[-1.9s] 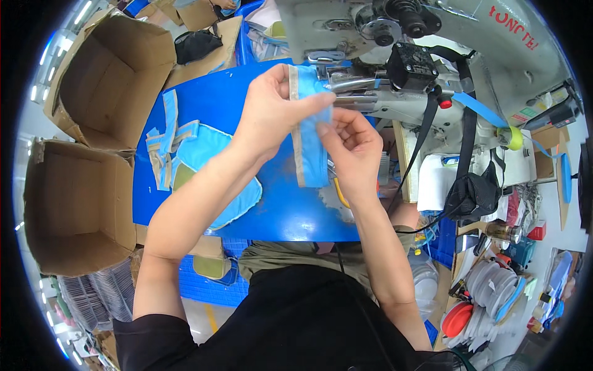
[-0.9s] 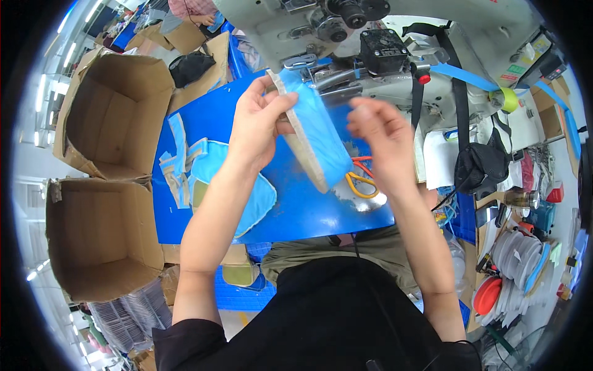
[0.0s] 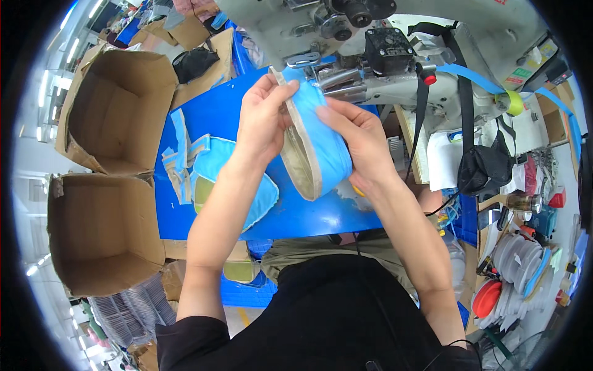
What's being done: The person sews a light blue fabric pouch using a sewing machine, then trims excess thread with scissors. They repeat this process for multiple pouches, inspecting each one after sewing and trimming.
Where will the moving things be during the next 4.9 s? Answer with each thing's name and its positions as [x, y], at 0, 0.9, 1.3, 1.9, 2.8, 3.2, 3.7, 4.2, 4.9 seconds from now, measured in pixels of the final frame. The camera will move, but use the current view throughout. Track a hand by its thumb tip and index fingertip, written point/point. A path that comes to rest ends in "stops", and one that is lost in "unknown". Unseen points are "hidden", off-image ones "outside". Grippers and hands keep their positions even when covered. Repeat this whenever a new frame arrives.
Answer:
light blue pouch with green mesh pocket: [313, 137] [293, 93] [301, 94] [281, 148] [291, 162] [271, 182] [324, 196] [312, 210] [309, 208]
red and yellow handled scissors: [358, 189] [358, 189] [358, 189] [349, 174] [325, 178] [345, 187] hidden hidden hidden
left hand: [295, 83]/[295, 75] [299, 99]/[304, 93] [298, 82]/[306, 85] [266, 152]/[269, 144] [275, 151]/[282, 143] [234, 168]/[249, 158] [294, 207]/[282, 186] [270, 177]/[271, 159] [266, 182]/[265, 163]

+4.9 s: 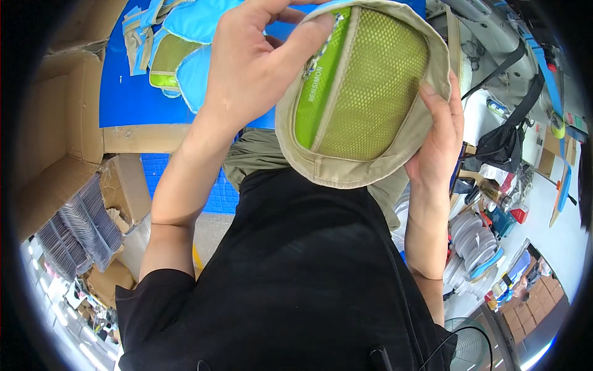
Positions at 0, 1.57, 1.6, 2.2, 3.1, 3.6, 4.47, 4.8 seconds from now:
light blue pouch with green mesh pocket: [363, 93] [353, 185] [354, 186] [352, 166] [342, 135] [365, 171] [361, 116] [337, 106]
left hand: [318, 28]/[327, 2] [305, 180]/[327, 192] [306, 180]/[328, 193] [356, 177]/[338, 181] [315, 114]/[332, 92] [334, 165]/[353, 176] [309, 101]/[321, 89] [316, 60]/[320, 48]
right hand: [426, 87]/[431, 53] [373, 166]/[398, 187] [373, 167]/[398, 187] [351, 158]/[361, 164] [389, 128]/[373, 154] [425, 126]/[412, 152] [394, 124]/[411, 141] [393, 117]/[412, 133]

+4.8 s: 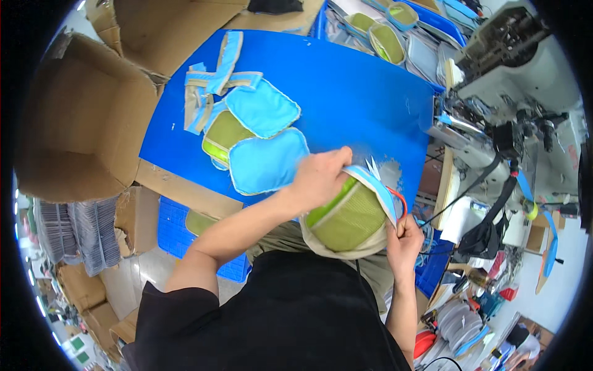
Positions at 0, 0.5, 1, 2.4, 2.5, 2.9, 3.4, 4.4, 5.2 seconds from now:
light blue pouch with green mesh pocket: [350, 213] [394, 49] stops
blue and beige zippered fabric loop: [227, 59] [227, 59] [231, 55] [358, 213] [365, 199] [349, 173] [333, 178] [361, 191] [364, 191]
blue and beige zippered fabric loop: [244, 80] [244, 80] [244, 80] [285, 80] [258, 73] stops
left hand: [341, 176]/[346, 168] [347, 83]/[335, 68] [240, 85]/[246, 72] [287, 93]/[289, 86] [253, 75]/[256, 68] [340, 222]/[342, 211] [309, 66]/[334, 66] [382, 173]/[382, 140] [385, 193]/[372, 117]
right hand: [391, 223]/[403, 236] [386, 217]/[392, 210] [383, 224]/[385, 222] [370, 199]/[371, 187] [374, 196]/[374, 185] [363, 169]/[350, 155] [346, 275]/[356, 272] [374, 232]/[375, 227] [384, 230]/[396, 225]

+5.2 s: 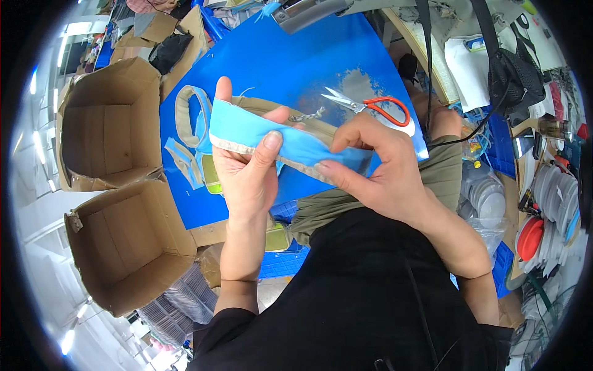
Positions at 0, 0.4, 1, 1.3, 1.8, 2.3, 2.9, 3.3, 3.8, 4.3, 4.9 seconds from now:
blue and beige zippered fabric loop: [292, 141] [292, 143] [284, 147] [280, 148] [303, 153] [320, 172] [318, 200] [282, 265] [279, 176] [299, 164] [284, 165]
blue fabric panel with green mesh front: [230, 177] [230, 177] [230, 177] [230, 177] [230, 177] [237, 171] [206, 145] [192, 120] [218, 105] [226, 131] [234, 167]
left hand: [277, 137]/[225, 86] [276, 140]/[221, 87] [272, 148]/[232, 98] [299, 155]/[251, 108] [313, 158]/[292, 116] [263, 192]/[261, 185] [186, 170]/[181, 156] [190, 161]/[189, 123] [248, 128]/[258, 112] [301, 120]/[319, 110] [259, 137]/[246, 139]
right hand: [326, 168]/[339, 151] [325, 156]/[328, 144] [319, 164]/[319, 154] [314, 163]/[314, 156] [336, 161]/[339, 156] [350, 180]/[352, 175] [353, 212]/[344, 211] [316, 274]/[302, 275] [279, 145]/[279, 131] [324, 157]/[314, 147] [328, 163]/[331, 154]

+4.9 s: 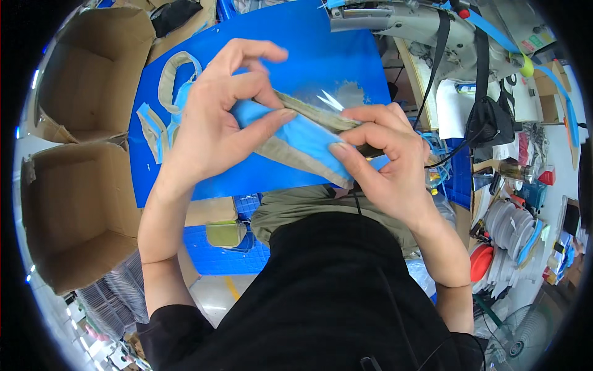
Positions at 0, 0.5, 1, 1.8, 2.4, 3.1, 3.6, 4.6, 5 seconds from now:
blue and beige zippered fabric loop: [301, 142] [315, 156] [319, 163] [307, 150] [307, 65] [311, 51] [312, 51] [337, 62] [310, 60]
blue fabric panel with green mesh front: [310, 111] [339, 129] [346, 132] [397, 184] [342, 56] [334, 43] [348, 67] [413, 29] [368, 26]
left hand: [284, 109]/[273, 106] [285, 134]/[272, 136] [287, 143]/[272, 146] [299, 100]/[278, 91] [309, 6]/outside outside outside [320, 44]/[333, 9] [313, 25]/[311, 9]
right hand: [340, 150]/[345, 142] [348, 155]/[362, 155] [348, 157]/[374, 164] [342, 152]/[326, 130] [345, 52]/[326, 40] [345, 32]/[329, 23] [345, 27]/[332, 25] [353, 103]/[352, 126] [345, 60]/[345, 62]

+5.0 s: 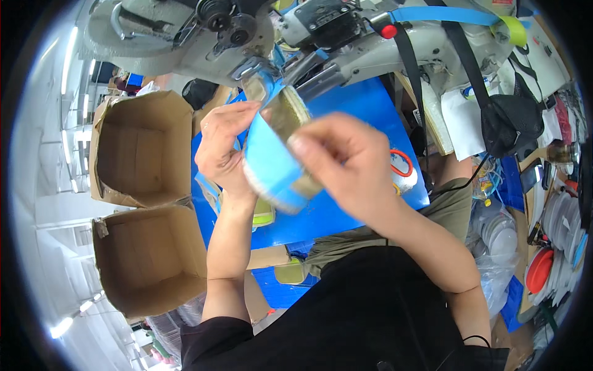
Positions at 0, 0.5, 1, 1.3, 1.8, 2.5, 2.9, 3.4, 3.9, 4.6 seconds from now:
blue and beige zippered fabric loop: [273, 158] [292, 122] [279, 120] [281, 125] [293, 120] [296, 134] [294, 130] [282, 142] [277, 142] [285, 122]
blue fabric panel with green mesh front: [291, 121] [305, 108] hidden hidden hidden hidden hidden [302, 111] [299, 113] [301, 100]
left hand: [272, 118]/[260, 111] [302, 141]/[300, 125] [287, 109]/[279, 95] [292, 117]/[285, 106] [292, 113]/[291, 95] [296, 129]/[297, 111] [286, 113]/[285, 91] [289, 124]/[286, 103] [290, 121]/[290, 100] [273, 113]/[286, 101]
right hand: [297, 149]/[303, 146] [310, 137]/[316, 128] [293, 109]/[298, 97] [294, 119]/[304, 108] [302, 115]/[306, 102] [304, 119]/[303, 106] [305, 117]/[301, 105] [301, 127]/[301, 108] [301, 126]/[300, 113] [301, 117]/[306, 99]

